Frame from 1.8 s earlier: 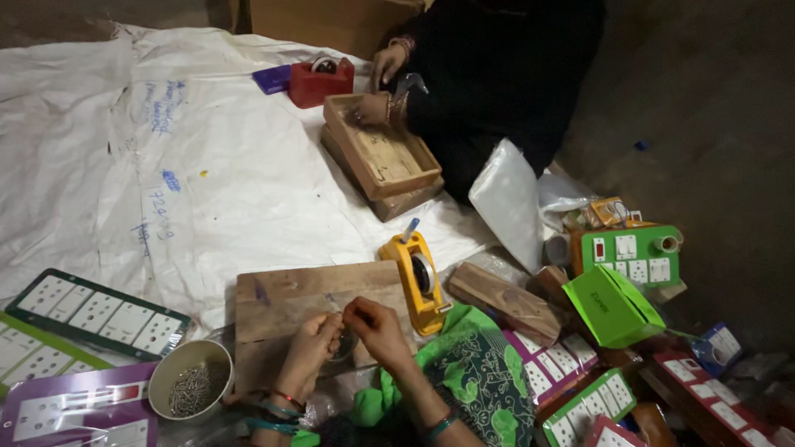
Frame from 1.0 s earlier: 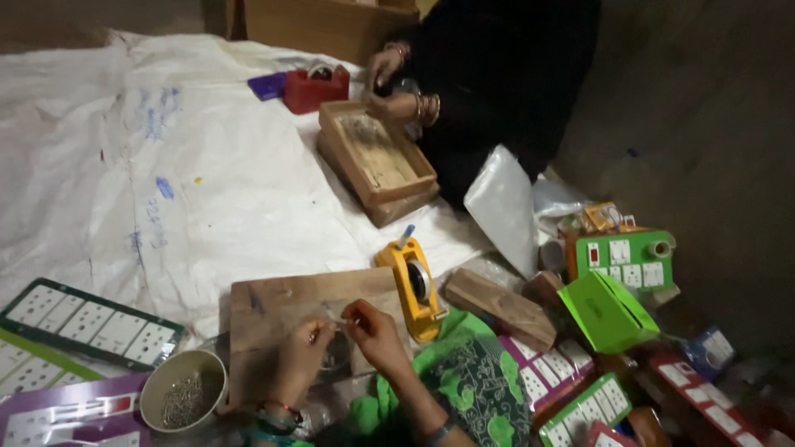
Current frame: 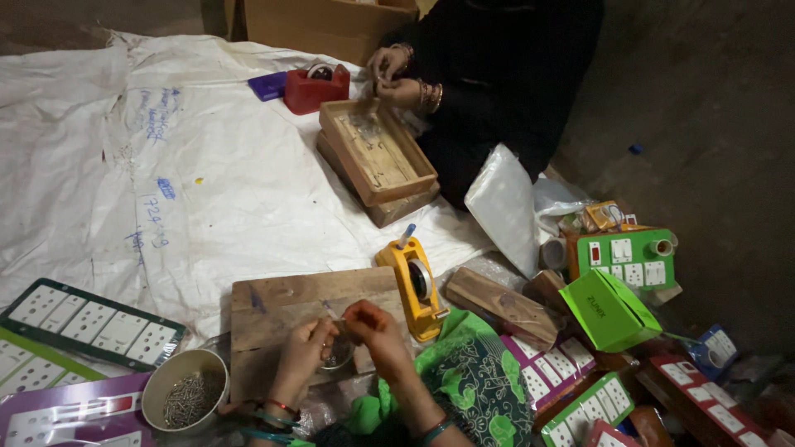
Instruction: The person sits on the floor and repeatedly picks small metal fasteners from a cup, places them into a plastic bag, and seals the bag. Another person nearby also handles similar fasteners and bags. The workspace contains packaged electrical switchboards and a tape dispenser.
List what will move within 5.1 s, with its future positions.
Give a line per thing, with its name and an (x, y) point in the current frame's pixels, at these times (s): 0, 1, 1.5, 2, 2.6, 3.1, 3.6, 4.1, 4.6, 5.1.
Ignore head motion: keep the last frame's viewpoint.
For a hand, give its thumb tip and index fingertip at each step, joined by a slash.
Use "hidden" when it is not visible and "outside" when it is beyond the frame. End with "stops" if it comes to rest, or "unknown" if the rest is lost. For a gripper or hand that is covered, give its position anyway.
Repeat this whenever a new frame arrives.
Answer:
handful of small metal screws: (325, 341) (333, 353) (331, 348) (334, 348) (322, 342) (310, 335) stops
right hand: (347, 322)/(345, 318) (338, 340)/(340, 337) (338, 330)/(341, 328) (342, 318)/(347, 319) (340, 327)/(340, 326) (348, 325)/(349, 316) (334, 345)/(328, 329) (345, 334)/(346, 318) (339, 335)/(335, 328) (337, 329)/(338, 331)

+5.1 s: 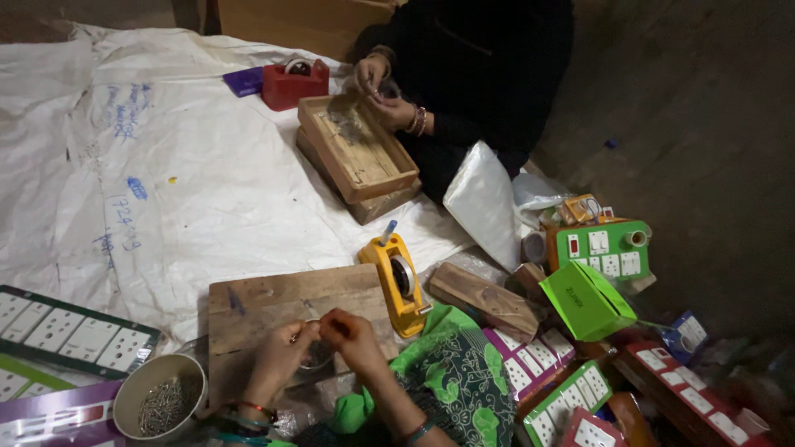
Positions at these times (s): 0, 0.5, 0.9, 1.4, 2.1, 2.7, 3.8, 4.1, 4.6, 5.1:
handful of small metal screws: (294, 338) (309, 349) (310, 349) (315, 350) (310, 346) (294, 335) (311, 328) (303, 332) (291, 341) (292, 345)
left hand: (316, 327)/(318, 339) (308, 323)/(321, 333) (312, 323)/(328, 317) (320, 323)/(330, 336) (321, 325)/(326, 336) (313, 327)/(317, 338) (327, 319)/(322, 326) (321, 325)/(319, 332) (308, 331)/(302, 336) (313, 336)/(312, 347)
right hand: (321, 328)/(321, 330) (321, 332)/(322, 331) (322, 337)/(318, 328) (325, 332)/(325, 330) (330, 325)/(329, 324) (332, 329)/(331, 316) (331, 336)/(327, 329) (329, 334)/(326, 326) (323, 333)/(320, 330) (318, 336)/(316, 335)

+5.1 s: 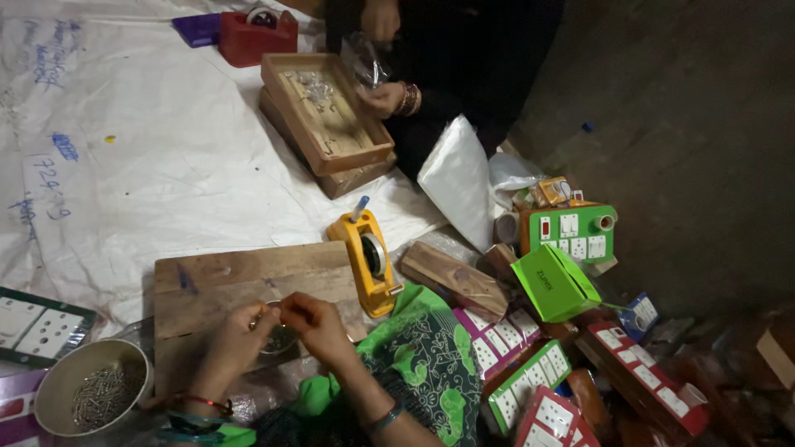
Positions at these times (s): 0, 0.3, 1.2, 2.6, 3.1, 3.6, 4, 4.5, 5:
handful of small metal screws: (253, 323) (265, 328) (283, 337) (258, 317) (279, 294) (299, 301) (280, 306) (276, 324) (280, 337)
left hand: (277, 313)/(275, 325) (273, 303)/(283, 319) (289, 302)/(299, 319) (282, 309)/(287, 321) (298, 291)/(294, 294) (310, 276)/(306, 279) (289, 294)/(284, 301) (284, 295)/(294, 311) (288, 299)/(300, 315)
right hand: (282, 315)/(280, 314) (311, 300)/(311, 296) (299, 313)/(300, 309) (288, 326)/(282, 312) (312, 291)/(312, 287) (311, 292)/(305, 269) (290, 307)/(290, 301) (309, 299)/(310, 295) (286, 334)/(290, 329)

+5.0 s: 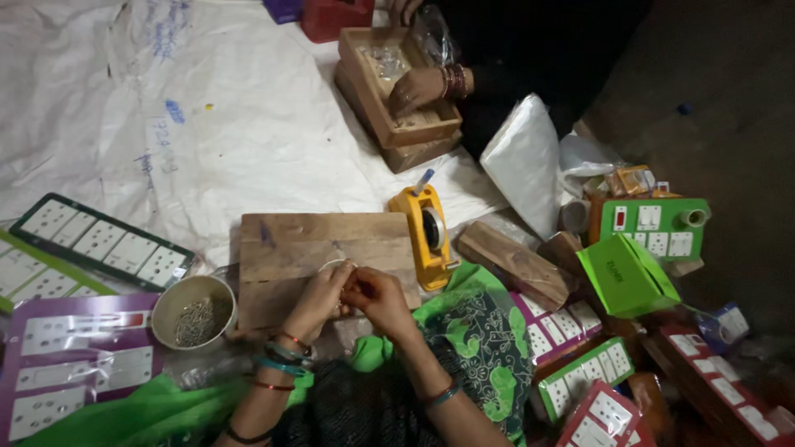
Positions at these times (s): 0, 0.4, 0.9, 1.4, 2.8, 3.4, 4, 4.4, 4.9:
handful of small metal screws: (339, 298) (337, 294) (335, 294) (329, 274) (315, 272) (312, 271) (319, 271) (340, 276) (332, 295)
left hand: (348, 263)/(358, 280) (347, 262)/(355, 276) (347, 271)/(349, 279) (344, 267)/(348, 277) (330, 267)/(329, 275) (329, 266)/(324, 273) (335, 269)/(337, 278) (340, 258)/(347, 272) (339, 260)/(348, 260)
right hand: (345, 295)/(348, 291) (354, 271)/(355, 270) (357, 270)/(357, 271) (352, 279)/(353, 272) (340, 286)/(337, 272) (342, 280)/(343, 268) (345, 276)/(344, 276) (359, 259)/(358, 258) (340, 281)/(343, 280)

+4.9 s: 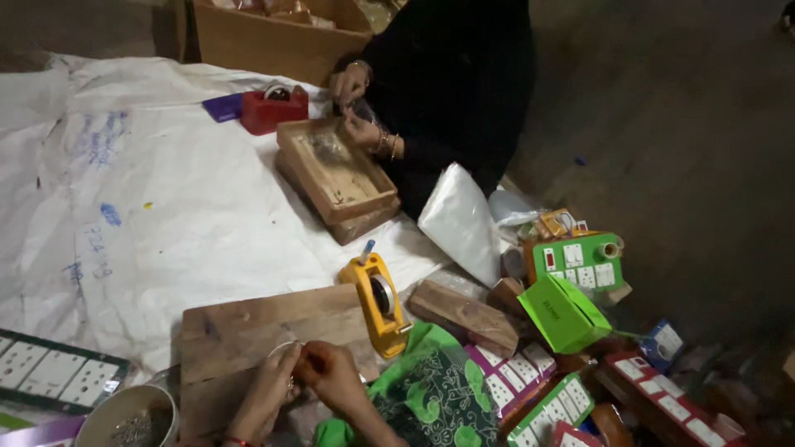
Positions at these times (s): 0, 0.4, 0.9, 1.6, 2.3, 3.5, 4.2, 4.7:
handful of small metal screws: (292, 382) (292, 378) (291, 384) (296, 378) (294, 377) (273, 362) stops
left hand: (295, 342)/(306, 341) (294, 344)/(308, 341) (305, 356)/(313, 359) (303, 352)/(313, 357) (304, 347)/(313, 356) (295, 352)/(295, 366) stops
right hand: (298, 366)/(301, 364) (300, 357)/(302, 356) (311, 351)/(316, 355) (310, 347)/(315, 349) (313, 345)/(314, 342) (301, 368)/(296, 354) stops

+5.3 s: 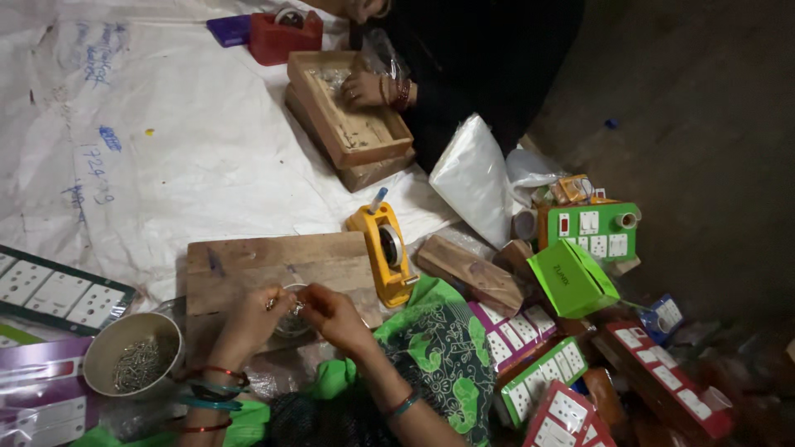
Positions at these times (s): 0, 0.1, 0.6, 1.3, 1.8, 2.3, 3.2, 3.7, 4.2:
handful of small metal screws: (271, 303) (271, 303) (283, 308) (302, 320) (301, 321) (297, 319) (282, 300) (279, 302) (275, 301)
left hand: (291, 298)/(287, 307) (291, 298)/(289, 307) (290, 287)/(300, 303) (307, 285)/(322, 299) (308, 285)/(316, 300) (311, 293)/(313, 309) (303, 294)/(304, 302) (302, 292)/(296, 302) (297, 292)/(295, 295)
right hand: (303, 310)/(301, 302) (301, 307)/(299, 301) (329, 295)/(326, 293) (310, 315)/(307, 302) (316, 292)/(316, 292) (318, 297)/(316, 297) (313, 303)/(313, 293) (302, 315)/(303, 303) (308, 302)/(309, 295)

